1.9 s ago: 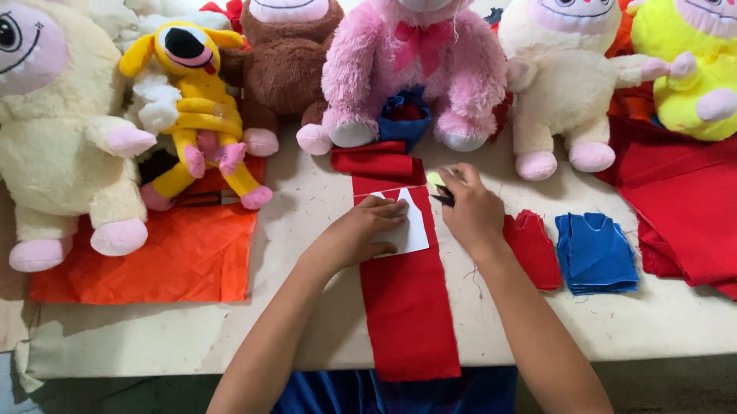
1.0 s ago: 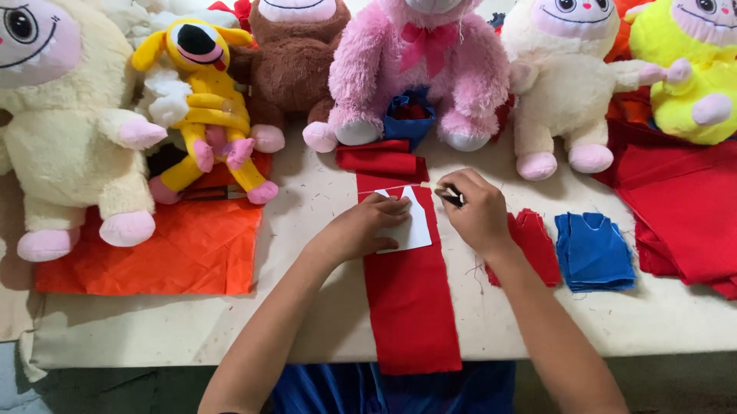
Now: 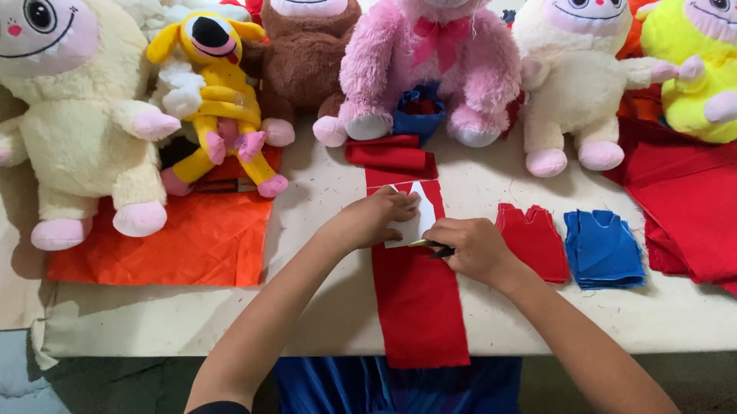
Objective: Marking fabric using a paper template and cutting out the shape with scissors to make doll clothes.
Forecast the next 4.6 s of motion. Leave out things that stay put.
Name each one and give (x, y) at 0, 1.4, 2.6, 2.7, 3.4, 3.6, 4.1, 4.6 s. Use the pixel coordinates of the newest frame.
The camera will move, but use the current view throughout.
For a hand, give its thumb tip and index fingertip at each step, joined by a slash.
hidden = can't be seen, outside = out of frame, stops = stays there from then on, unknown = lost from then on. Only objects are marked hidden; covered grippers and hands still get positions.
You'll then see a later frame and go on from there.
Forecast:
white paper template: (411, 219) (410, 210) (409, 218) (408, 218) (411, 220) (414, 220) (347, 186) (331, 177)
yellow tailor's chalk: (419, 243) (393, 245) (412, 243) (416, 242) (451, 226) (462, 175) (471, 159) (471, 159)
black thread snips: (441, 250) (420, 249) (435, 258) (438, 257) (475, 231) (480, 182) (437, 214) (428, 189)
long red fabric strip: (416, 267) (416, 267) (416, 267) (416, 267) (416, 267) (416, 267) (413, 253) (412, 234)
left hand: (399, 237)/(416, 214) (397, 235)/(418, 212) (397, 236)/(415, 212) (398, 236)/(416, 211) (400, 237)/(416, 213) (412, 232)/(417, 211) (345, 189)/(350, 176) (395, 198)/(397, 170)
right hand: (429, 240)/(426, 243) (403, 248)/(401, 246) (438, 242)/(423, 243) (442, 242)/(428, 243) (478, 231)/(463, 225) (471, 185)/(470, 170) (424, 219)/(423, 197) (417, 183)/(429, 157)

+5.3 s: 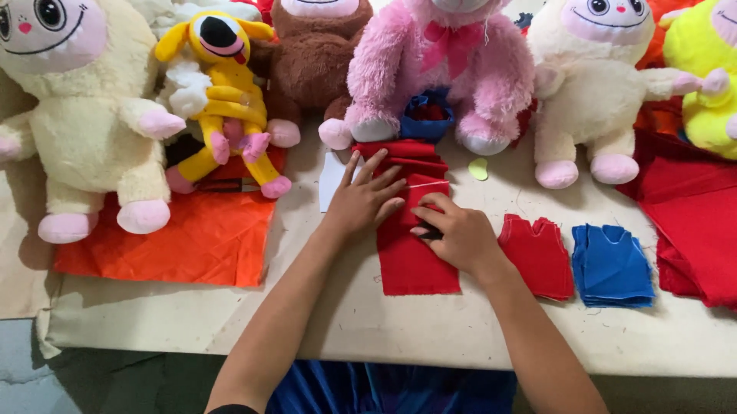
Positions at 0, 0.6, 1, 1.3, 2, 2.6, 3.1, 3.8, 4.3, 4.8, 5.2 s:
white paper template: (335, 181) (348, 199) (344, 200) (346, 200) (346, 201) (345, 203) (346, 204) (337, 230) (365, 223) (405, 226) (407, 227)
black thread snips: (430, 232) (460, 208) (518, 247) (519, 246) (559, 221) (566, 218) (568, 196) (436, 235) (436, 251) (441, 230) (442, 235)
long red fabric strip: (409, 224) (417, 223) (414, 222) (414, 222) (414, 222) (414, 222) (414, 222) (411, 223) (412, 223) (417, 266) (417, 266)
stack of red fabric cutouts: (537, 255) (537, 255) (521, 246) (523, 248) (534, 258) (538, 255) (544, 245) stops
left hand: (404, 200)/(406, 180) (354, 220)/(347, 167) (350, 218)/(350, 178) (349, 220)/(349, 179) (350, 221)/(349, 179) (350, 221)/(349, 181) (350, 225)/(348, 179) (355, 245)/(346, 197) (373, 208)/(362, 196) (399, 228)/(405, 197) (396, 252)/(396, 194)
right hand: (417, 232)/(417, 215) (445, 204)/(453, 192) (484, 252)/(547, 222) (488, 257)/(541, 222) (542, 235)/(557, 219) (548, 231)/(554, 211) (539, 203)/(556, 189) (418, 243)/(424, 212) (417, 263)/(423, 249) (413, 244)/(424, 204) (420, 251)/(419, 218)

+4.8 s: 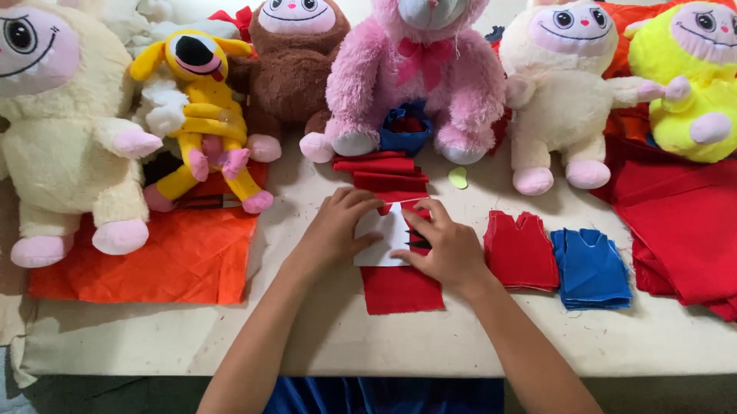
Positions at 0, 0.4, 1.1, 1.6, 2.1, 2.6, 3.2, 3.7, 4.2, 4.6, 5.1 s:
left hand: (379, 238)/(383, 207) (376, 263)/(375, 205) (378, 262)/(369, 200) (384, 262)/(375, 199) (386, 257)/(378, 202) (386, 257)/(378, 204) (389, 267)/(381, 206) (384, 267)/(375, 207) stops
right hand: (392, 254)/(402, 214) (399, 261)/(398, 228) (407, 252)/(415, 209) (407, 255)/(417, 207) (405, 254)/(407, 219) (408, 255)/(407, 221) (406, 255)/(409, 220) (405, 254)/(410, 218) stops

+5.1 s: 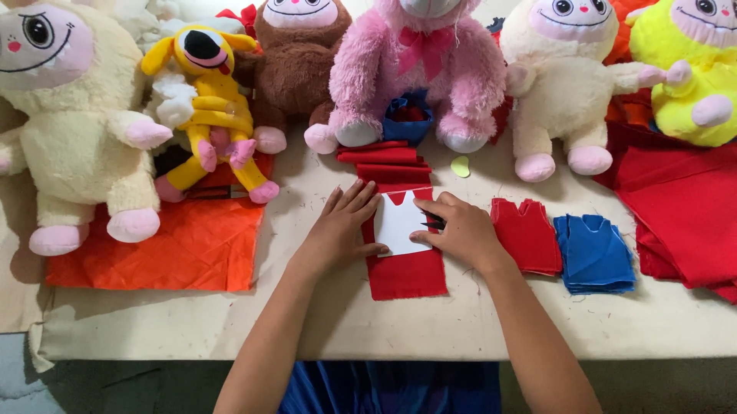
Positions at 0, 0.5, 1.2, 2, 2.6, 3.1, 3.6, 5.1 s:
yellow tailor's chalk: (461, 167) (461, 167) (461, 167) (461, 167) (460, 166) (446, 178) (436, 239) (429, 252)
black thread snips: (434, 222) (434, 222) (434, 223) (434, 222) (461, 171) (458, 182) (454, 242) (447, 257)
left hand: (389, 251)/(381, 197) (389, 227)/(396, 201) (395, 243)/(410, 232) (395, 245)/(409, 232) (396, 246)/(406, 235) (393, 247)/(408, 230) (388, 245)/(413, 232) (390, 247)/(413, 234)
right hand: (414, 237)/(415, 204) (416, 237)/(416, 204) (414, 238)/(417, 207) (414, 237)/(415, 209) (463, 179)/(470, 167) (448, 190)/(449, 178) (439, 246)/(436, 238) (433, 253)/(433, 255)

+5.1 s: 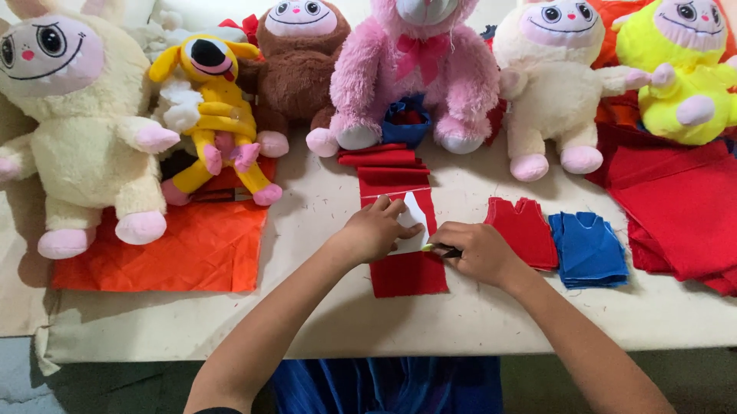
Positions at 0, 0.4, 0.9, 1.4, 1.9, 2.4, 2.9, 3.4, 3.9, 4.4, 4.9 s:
yellow tailor's chalk: (428, 247) (425, 246) (425, 249) (423, 247) (422, 243) (422, 248) (404, 251) (397, 249) (388, 247) (402, 250) (423, 247)
black thread snips: (447, 252) (445, 250) (445, 259) (441, 255) (443, 246) (442, 254) (424, 259) (396, 267) (419, 251) (420, 255) (441, 255)
right hand: (432, 249)/(433, 251) (429, 247)/(430, 248) (431, 252)/(431, 251) (427, 250)/(427, 252) (425, 246)/(424, 245) (427, 250)/(425, 251) (410, 252)/(408, 254) (381, 263)/(385, 262) (394, 250)/(390, 247) (413, 252)/(407, 250) (435, 249)/(433, 248)

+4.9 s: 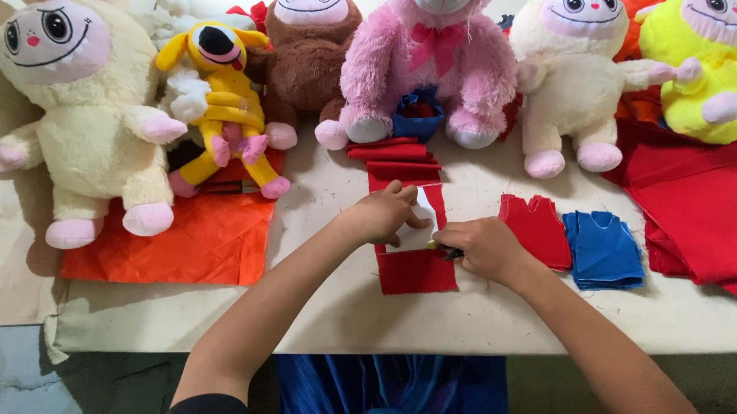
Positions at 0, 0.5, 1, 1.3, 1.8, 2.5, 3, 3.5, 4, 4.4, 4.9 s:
white paper template: (416, 223) (415, 229) (411, 231) (409, 227) (411, 217) (418, 217) (358, 201) (343, 194) (343, 194) (343, 194) (335, 180)
yellow tailor's chalk: (433, 244) (453, 239) (417, 246) (409, 250) (423, 219) (445, 170) (439, 177) (413, 196) (350, 174) hidden hidden
black thread snips: (450, 252) (468, 243) (435, 257) (423, 260) (382, 266) (466, 191) (461, 194) (441, 204) stops
left hand: (393, 240)/(421, 227) (393, 240)/(420, 226) (395, 242)/(419, 227) (395, 243)/(417, 227) (396, 242)/(415, 226) (403, 240)/(417, 222) (368, 209)/(350, 209) (393, 200)/(388, 180) (348, 176)/(354, 165) (351, 202)/(349, 182) (360, 203)/(339, 174)
right hand: (445, 246)/(442, 245) (464, 239)/(457, 240) (430, 246)/(425, 252) (419, 248)/(418, 255) (396, 262)/(388, 258) (449, 172)/(448, 166) (442, 180)/(443, 167) (418, 202)/(418, 192) (428, 192)/(426, 186) (432, 188)/(430, 186) (435, 192)/(435, 190)

